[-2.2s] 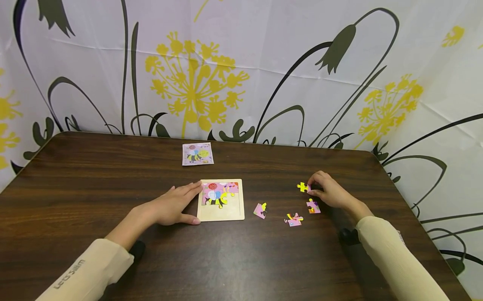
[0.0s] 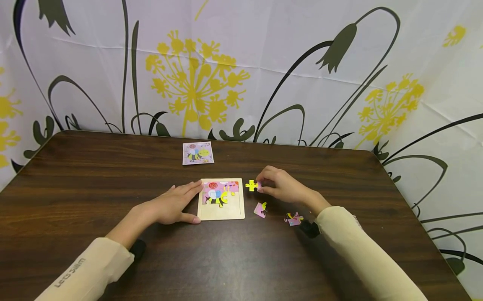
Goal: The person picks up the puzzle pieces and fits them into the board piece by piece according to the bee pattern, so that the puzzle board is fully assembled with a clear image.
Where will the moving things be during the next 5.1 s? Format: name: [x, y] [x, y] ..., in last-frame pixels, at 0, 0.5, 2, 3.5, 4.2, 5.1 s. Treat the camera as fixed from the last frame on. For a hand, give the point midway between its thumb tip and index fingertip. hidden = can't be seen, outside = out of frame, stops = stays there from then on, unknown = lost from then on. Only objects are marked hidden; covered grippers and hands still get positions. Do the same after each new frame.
yellow and pink bee-face puzzle piece: [253, 186] [237, 193] [232, 197] stops
right hand: [248, 187] [232, 193] [227, 198] [228, 197] [225, 199] [236, 199]

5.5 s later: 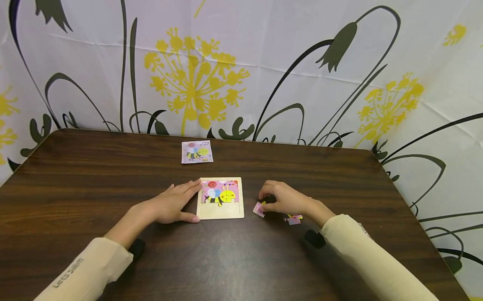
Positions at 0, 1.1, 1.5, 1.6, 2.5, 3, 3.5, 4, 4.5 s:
pink corner puzzle piece with bee tail: [260, 209] [261, 208] [261, 208] [261, 208] [261, 209] [261, 209] [260, 204] [249, 202] [228, 205]
right hand: [250, 204] [254, 209] [254, 209] [254, 209] [255, 210] [256, 210] [255, 205] [243, 203] [223, 205]

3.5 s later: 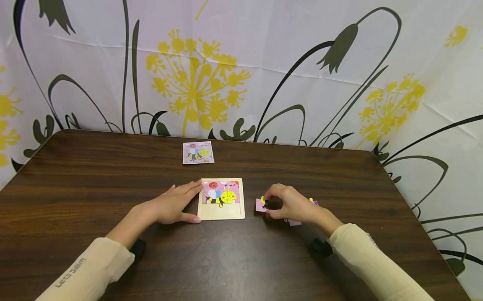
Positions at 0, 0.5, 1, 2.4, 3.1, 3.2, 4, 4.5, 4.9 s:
pink corner puzzle piece with bee tail: [261, 205] [250, 203] [228, 206] [209, 209] stops
right hand: [256, 206] [244, 203] [224, 206] [203, 208] [203, 209] [203, 209] [204, 216] [208, 213] [231, 205]

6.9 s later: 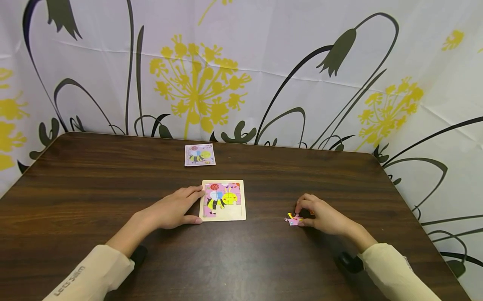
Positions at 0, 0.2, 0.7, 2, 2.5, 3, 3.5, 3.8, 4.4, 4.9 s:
pink edge puzzle piece with bee stripes: [294, 220] [293, 220] [293, 219] [290, 216] [281, 210] [261, 206] [236, 210] [225, 211] stops
right hand: [287, 219] [286, 219] [288, 219] [285, 216] [276, 209] [256, 205] [231, 209] [222, 210] stops

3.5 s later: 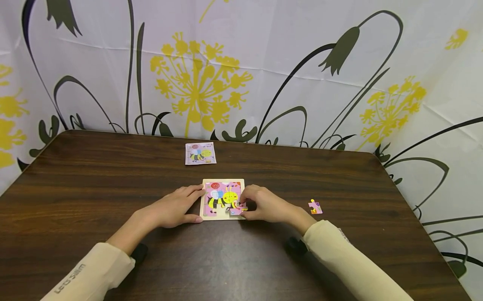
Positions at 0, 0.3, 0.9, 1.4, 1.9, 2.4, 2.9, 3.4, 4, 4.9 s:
pink edge puzzle piece with bee stripes: [236, 210] [226, 211] stops
right hand: [232, 209] [222, 210] [219, 210] [219, 209] [218, 209] [215, 212] [217, 213] [232, 205] [284, 200] [306, 208]

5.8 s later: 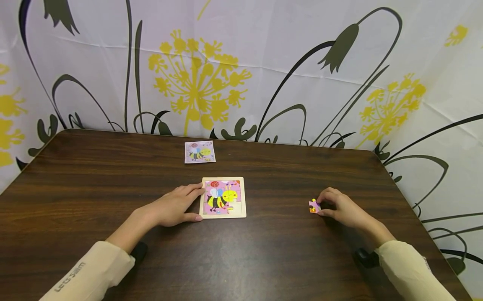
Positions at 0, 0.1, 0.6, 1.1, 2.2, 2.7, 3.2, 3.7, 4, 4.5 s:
pink corner puzzle piece with orange patch: [315, 207] [315, 206] [314, 206] [315, 204] [305, 202] [288, 202] [270, 204] [255, 203] [243, 203] [235, 207]
right hand: [307, 208] [307, 208] [307, 209] [307, 206] [298, 204] [281, 203] [263, 204] [247, 204] [237, 203] [230, 206]

